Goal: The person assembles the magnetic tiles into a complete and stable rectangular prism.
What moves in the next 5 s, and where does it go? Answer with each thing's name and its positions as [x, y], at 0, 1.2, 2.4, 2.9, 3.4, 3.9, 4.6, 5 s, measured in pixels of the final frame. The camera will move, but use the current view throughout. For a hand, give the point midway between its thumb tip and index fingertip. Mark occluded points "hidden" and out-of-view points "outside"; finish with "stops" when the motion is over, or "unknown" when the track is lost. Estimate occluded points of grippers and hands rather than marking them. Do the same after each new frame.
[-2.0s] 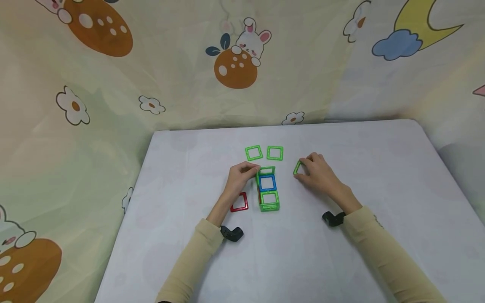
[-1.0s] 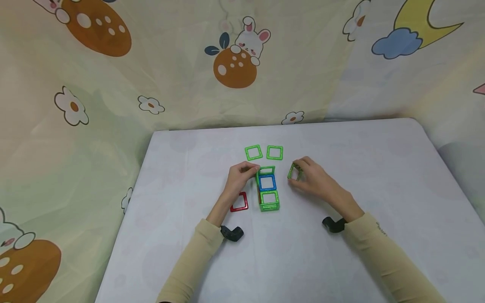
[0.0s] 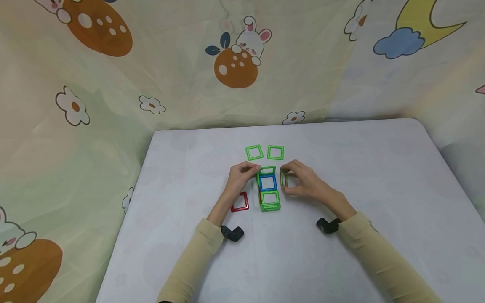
green square magnetic tile: [276, 152] [276, 152] [276, 152] [274, 152] [273, 154] [279, 158] [287, 167] [290, 174]
right hand: [283, 179] [279, 178] [279, 156] [273, 153] [275, 155] [282, 160] [286, 167] [288, 173]

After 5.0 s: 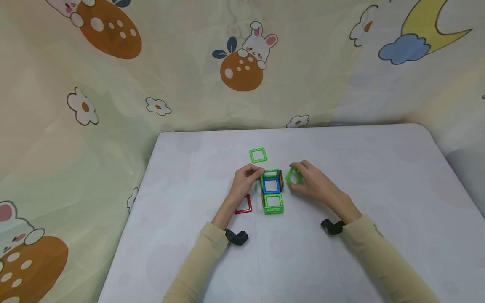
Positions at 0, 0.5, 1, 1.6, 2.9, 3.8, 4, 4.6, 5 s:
green square magnetic tile: [294, 177] [295, 183] [293, 189] [291, 195] [285, 200] stops
right hand: [292, 176] [293, 183] [292, 190] [292, 196] [287, 200] stops

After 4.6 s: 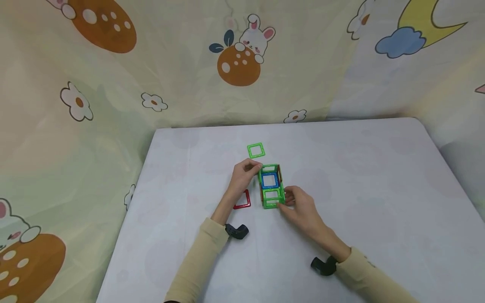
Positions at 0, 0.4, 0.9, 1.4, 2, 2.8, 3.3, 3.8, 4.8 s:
magnetic tile box structure: [271, 186] [272, 186] [278, 184] [277, 182] [274, 177] stops
green and dark red square tile: [280, 174] [279, 174] [276, 171] [271, 170] [265, 168] stops
green square magnetic tile: [283, 194] [284, 192] [291, 182] [287, 175] [283, 167] stops
left hand: [264, 165] [263, 167] [262, 174] stops
right hand: [284, 199] [286, 198] [298, 187] [298, 178] [292, 168] [290, 172] [292, 169] [293, 168] [293, 177]

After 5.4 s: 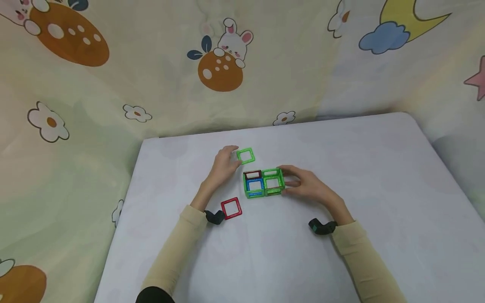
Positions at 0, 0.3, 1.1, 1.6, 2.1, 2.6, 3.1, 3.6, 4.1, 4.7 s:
green square magnetic tile: [246, 156] [246, 156] [243, 158] [239, 162] [239, 162] [247, 164] [260, 169] [271, 175] [274, 177] [275, 178]
left hand: [242, 154] [246, 155] [243, 159] [239, 163] [240, 163] [248, 165] [262, 172] [272, 179] [276, 180] [269, 179]

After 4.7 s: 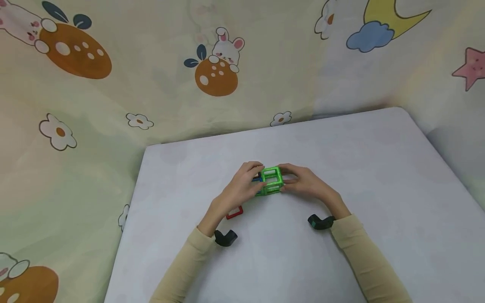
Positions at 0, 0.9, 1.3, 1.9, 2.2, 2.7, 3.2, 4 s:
red square magnetic tile: [233, 210] [234, 207] [234, 205] [233, 206] [231, 203] [242, 189] [250, 179] [251, 179]
left hand: [267, 177] [242, 206] [240, 205] [235, 206] [234, 204] [245, 189] [255, 181] [254, 178]

